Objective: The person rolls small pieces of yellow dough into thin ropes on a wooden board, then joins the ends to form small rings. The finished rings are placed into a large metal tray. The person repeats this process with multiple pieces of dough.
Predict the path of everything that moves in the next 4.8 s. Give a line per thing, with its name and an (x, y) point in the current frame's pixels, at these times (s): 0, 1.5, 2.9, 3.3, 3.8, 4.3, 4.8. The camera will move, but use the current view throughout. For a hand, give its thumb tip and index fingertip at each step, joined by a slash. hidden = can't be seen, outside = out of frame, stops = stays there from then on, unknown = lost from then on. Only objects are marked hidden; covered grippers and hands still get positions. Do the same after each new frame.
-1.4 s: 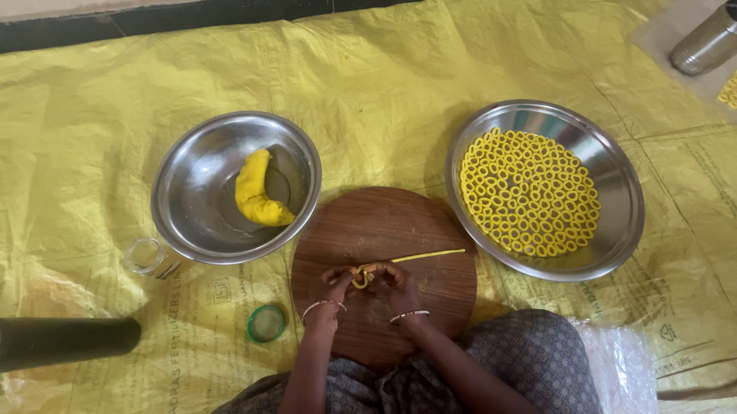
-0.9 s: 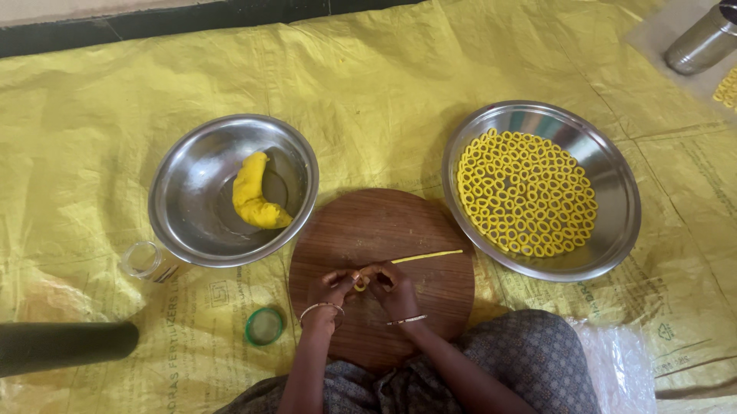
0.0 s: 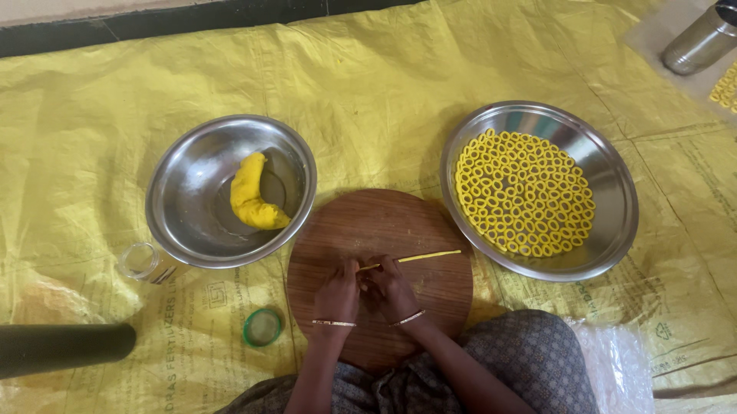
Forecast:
small yellow dough ring: hidden (341, 280) hidden (326, 281) stops
left hand: (353, 281)/(354, 267) (340, 271)/(338, 270) (337, 275)/(334, 273) (361, 282)/(348, 271) (369, 273)/(367, 272) (360, 268)/(366, 274) (371, 270)/(369, 267)
right hand: (368, 286)/(362, 274) (358, 302)/(356, 289) (394, 285)/(390, 276) (392, 288)/(386, 279) (374, 292)/(380, 276) (381, 285)/(381, 276) (393, 283)/(390, 275)

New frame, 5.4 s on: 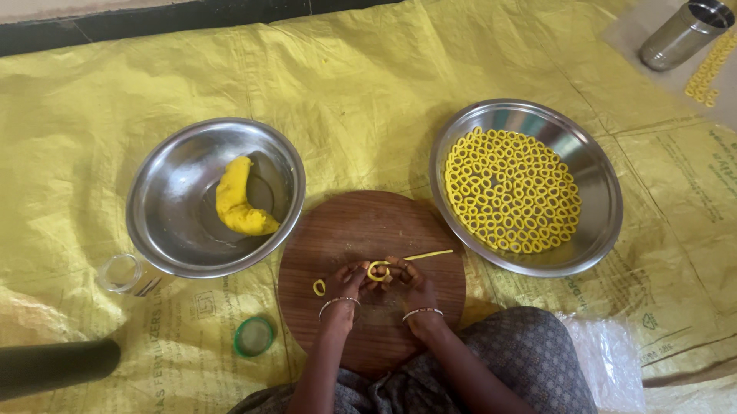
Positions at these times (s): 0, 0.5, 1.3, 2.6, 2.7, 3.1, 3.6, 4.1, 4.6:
small yellow dough ring: (378, 271) (375, 274) (373, 272) (357, 271) (357, 269) (361, 269) (369, 273) (369, 275) (346, 263)
left hand: (366, 265)/(367, 265) (368, 267)/(369, 265) (371, 273)/(372, 270) (353, 266)/(354, 262) (354, 264)/(354, 260) (357, 264)/(357, 263) (364, 267)/(365, 268) (367, 268)/(368, 271) (342, 266)/(337, 262)
right hand: (388, 277)/(387, 261) (387, 276)/(393, 259) (393, 280)/(385, 258) (372, 288)/(371, 275) (371, 289)/(369, 277) (374, 276)/(375, 264) (378, 269)/(377, 262) (378, 269)/(377, 261) (395, 265)/(391, 254)

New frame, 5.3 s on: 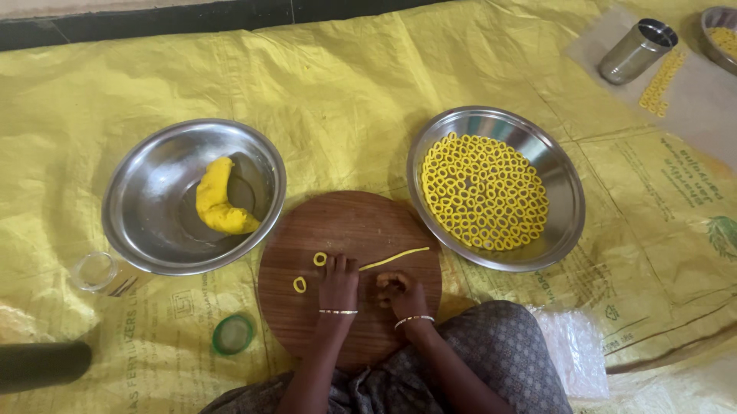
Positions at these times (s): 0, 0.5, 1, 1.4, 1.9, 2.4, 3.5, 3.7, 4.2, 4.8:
thin yellow dough rope: (393, 258) (395, 257) (401, 255) (401, 253) (387, 256) (401, 258) (408, 252) (408, 252) (384, 254) (395, 247)
small yellow dough ring: hidden hidden hidden hidden (370, 271) (366, 273) hidden hidden (358, 272) (356, 287)
left hand: (351, 276)/(352, 262) (368, 270)/(364, 273) (367, 261)/(363, 276) (377, 266)/(370, 262) (359, 266)/(358, 261) (357, 268)/(358, 265) (359, 270)/(359, 253) (358, 270)/(359, 257) (356, 264)/(356, 261) (348, 287)/(348, 281)
right hand: (385, 285)/(380, 278) (367, 288)/(375, 275) (378, 279)/(381, 272) (384, 286)/(383, 275) (382, 275)/(383, 266) (375, 277)/(373, 265) (375, 277)/(369, 262) (374, 276)/(369, 262) (383, 258)/(379, 250) (396, 248)/(389, 241)

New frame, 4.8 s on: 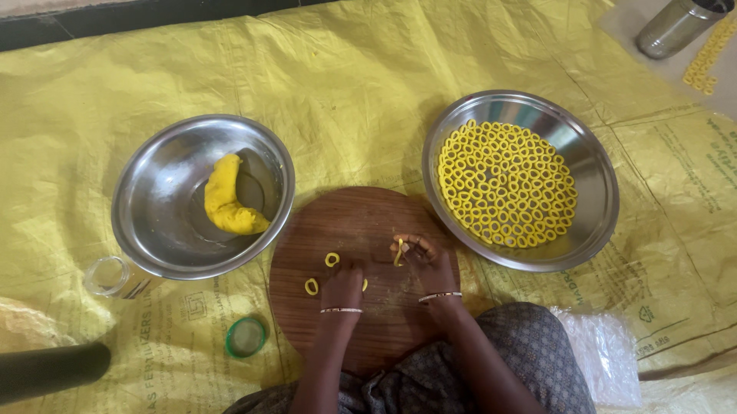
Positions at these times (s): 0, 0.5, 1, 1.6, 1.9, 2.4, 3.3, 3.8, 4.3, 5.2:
thin yellow dough rope: (398, 252) (386, 247) (368, 253) (374, 247) (379, 253) (379, 257) (377, 265) hidden hidden (402, 245)
left hand: (356, 285)/(357, 278) (375, 261)/(383, 269) (364, 249)/(364, 240) (369, 254)/(370, 246) (372, 255)/(373, 248) (373, 261)/(369, 247) (368, 263)/(370, 257) (373, 267)/(365, 254) (357, 253)/(361, 250) (373, 261)/(373, 255)
right hand: (404, 247)/(398, 238) (398, 248)/(392, 241) (395, 254)/(386, 246) (384, 262)/(382, 254) (383, 264)/(381, 253) (390, 258)/(388, 242) (383, 267)/(375, 264) (381, 270)/(377, 263) (401, 258)/(401, 248) (377, 267)/(380, 260)

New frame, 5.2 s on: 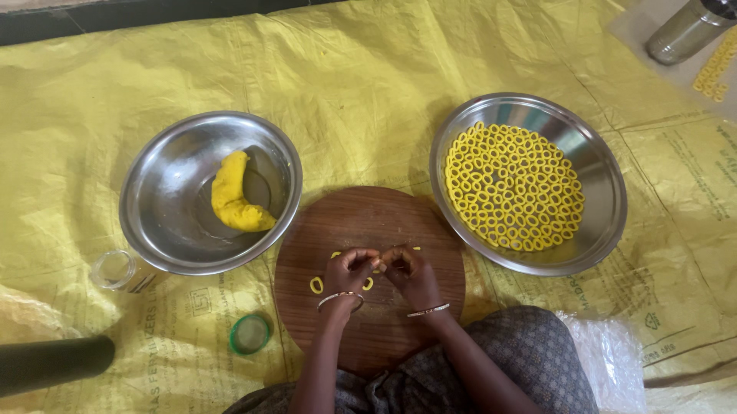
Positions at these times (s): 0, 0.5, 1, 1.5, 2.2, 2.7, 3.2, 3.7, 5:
small yellow dough ring: (377, 268) (377, 268) (374, 265) (377, 265) (375, 263) (377, 261) (375, 256) (380, 253) (474, 231)
right hand: (382, 267)/(384, 261) (385, 263)/(382, 256) (389, 259)/(382, 258) (397, 261)/(391, 255) (483, 248)/(489, 245) (427, 246)/(428, 231) (386, 260)/(380, 256) (389, 256)/(383, 255) (472, 233)/(471, 229)

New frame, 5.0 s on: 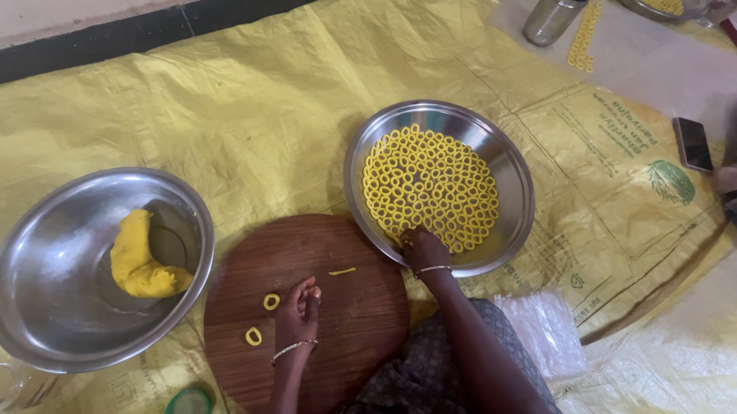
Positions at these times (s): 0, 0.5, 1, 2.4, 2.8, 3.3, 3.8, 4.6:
small yellow dough ring: (306, 322) (306, 322) (306, 322) hidden (383, 216) hidden hidden hidden
left hand: (318, 290)/(312, 280) (308, 290)/(301, 277) (301, 292)/(296, 279) (291, 296)/(290, 288) (295, 297)/(293, 287) (294, 297)/(293, 286) (292, 293)/(291, 285) (257, 310)/(253, 302)
right hand: (404, 243)/(402, 239) (408, 241)/(403, 240) (419, 266)/(424, 257) (366, 222)/(367, 216) (374, 212)/(373, 208) (375, 211)/(370, 211) (371, 211)/(366, 210) (387, 208)/(383, 203)

